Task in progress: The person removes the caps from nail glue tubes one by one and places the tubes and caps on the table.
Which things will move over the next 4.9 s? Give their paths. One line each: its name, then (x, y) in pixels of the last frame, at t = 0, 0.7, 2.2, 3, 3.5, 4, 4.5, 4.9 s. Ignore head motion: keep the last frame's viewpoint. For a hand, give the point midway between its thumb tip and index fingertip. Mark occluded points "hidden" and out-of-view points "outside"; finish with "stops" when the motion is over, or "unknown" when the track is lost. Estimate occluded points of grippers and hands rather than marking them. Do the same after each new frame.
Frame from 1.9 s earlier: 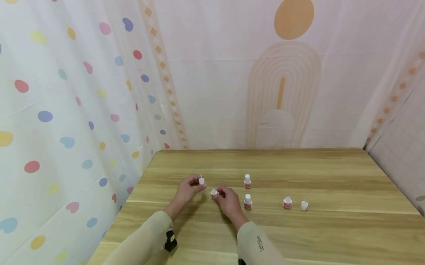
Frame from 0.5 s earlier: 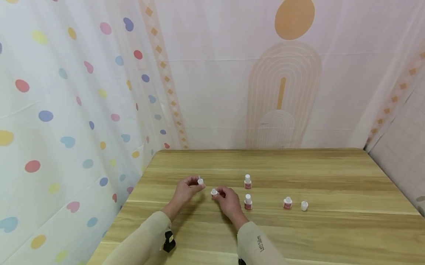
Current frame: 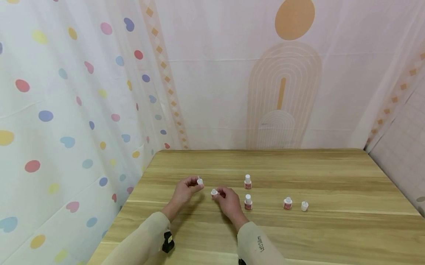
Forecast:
white glue cap with brush: (200, 182) (200, 182) (197, 189) (198, 193) (199, 194) stops
left hand: (193, 182) (192, 183) (189, 190) (190, 194) (191, 195) stops

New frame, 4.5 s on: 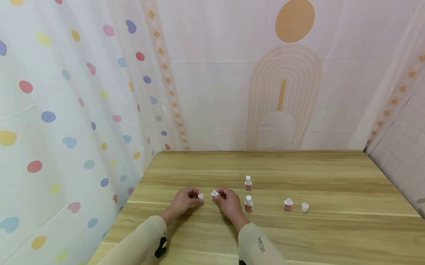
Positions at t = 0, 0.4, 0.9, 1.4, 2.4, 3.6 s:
left hand: (192, 198) (192, 198) (192, 198) (191, 198) (180, 174) (231, 170)
right hand: (205, 195) (205, 194) (205, 195) (205, 195) (203, 183) (244, 156)

